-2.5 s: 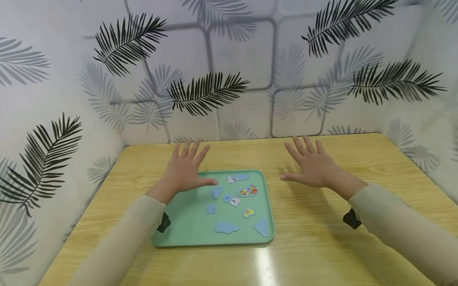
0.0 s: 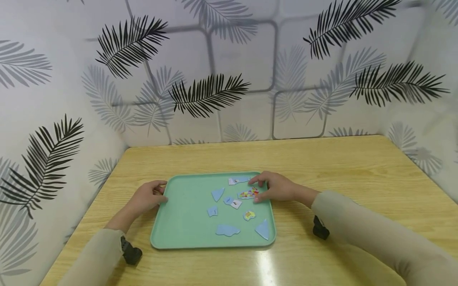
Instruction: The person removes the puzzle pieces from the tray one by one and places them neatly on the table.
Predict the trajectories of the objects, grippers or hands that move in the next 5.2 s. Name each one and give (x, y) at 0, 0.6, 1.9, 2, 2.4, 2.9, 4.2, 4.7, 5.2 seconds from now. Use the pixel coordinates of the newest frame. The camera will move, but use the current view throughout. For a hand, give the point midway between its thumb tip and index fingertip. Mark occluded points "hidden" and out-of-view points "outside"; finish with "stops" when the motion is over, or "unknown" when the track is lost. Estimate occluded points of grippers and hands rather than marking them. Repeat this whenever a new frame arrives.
multicolored patterned puzzle piece: (249, 194) (248, 193) (250, 191) (251, 190) (258, 180) (267, 170) (282, 154) stops
right hand: (251, 188) (250, 188) (253, 188) (253, 187) (258, 179) (269, 170) (282, 154) stops

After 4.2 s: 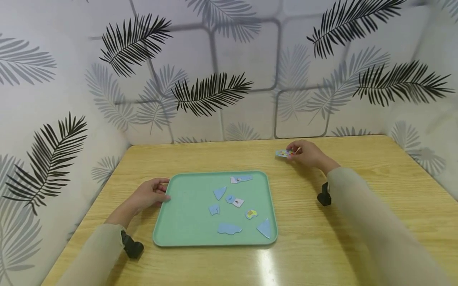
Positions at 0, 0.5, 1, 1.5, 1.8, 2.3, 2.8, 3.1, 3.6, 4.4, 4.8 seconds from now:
right hand: (284, 154) (285, 152) (284, 152) (284, 153) (284, 153) (284, 153) (284, 154) (281, 156) (270, 159) (251, 169) (245, 173)

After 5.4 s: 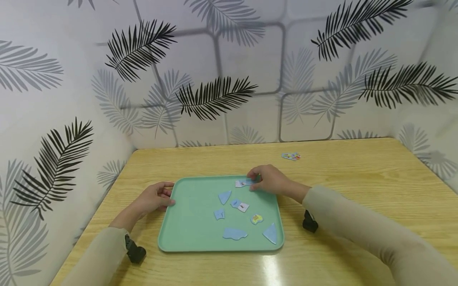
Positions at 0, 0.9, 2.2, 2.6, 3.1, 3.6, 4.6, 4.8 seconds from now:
long blue puzzle piece with white end: (245, 183) (245, 185) (260, 176) (273, 172) (289, 166) (294, 163) stops
right hand: (248, 180) (248, 183) (263, 174) (274, 169) (289, 165) (293, 161) stops

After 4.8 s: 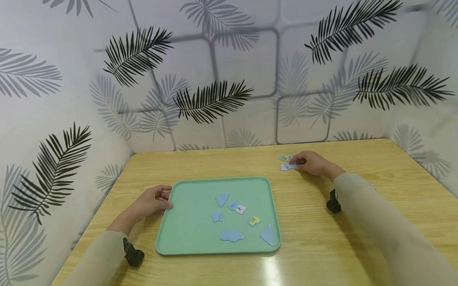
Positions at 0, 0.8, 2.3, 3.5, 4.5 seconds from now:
right hand: (288, 164) (290, 162) (264, 189) (253, 212) (253, 216)

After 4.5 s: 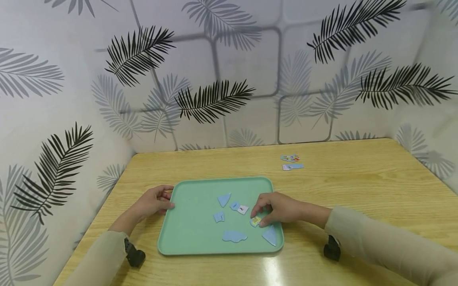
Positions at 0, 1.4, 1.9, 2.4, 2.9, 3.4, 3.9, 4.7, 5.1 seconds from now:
small yellow patterned puzzle piece: (255, 221) (272, 199) (287, 189) (292, 180) (292, 175) stops
right hand: (255, 216) (269, 195) (283, 186) (289, 178) (289, 173) stops

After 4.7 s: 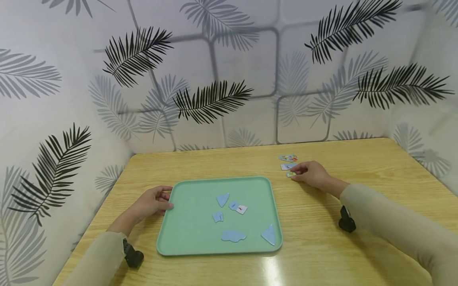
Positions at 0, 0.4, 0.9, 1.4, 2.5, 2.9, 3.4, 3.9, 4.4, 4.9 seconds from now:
right hand: (287, 172) (287, 172) (286, 172) (278, 184) (269, 219) (267, 223) (268, 225) (269, 227) (267, 225) (266, 224)

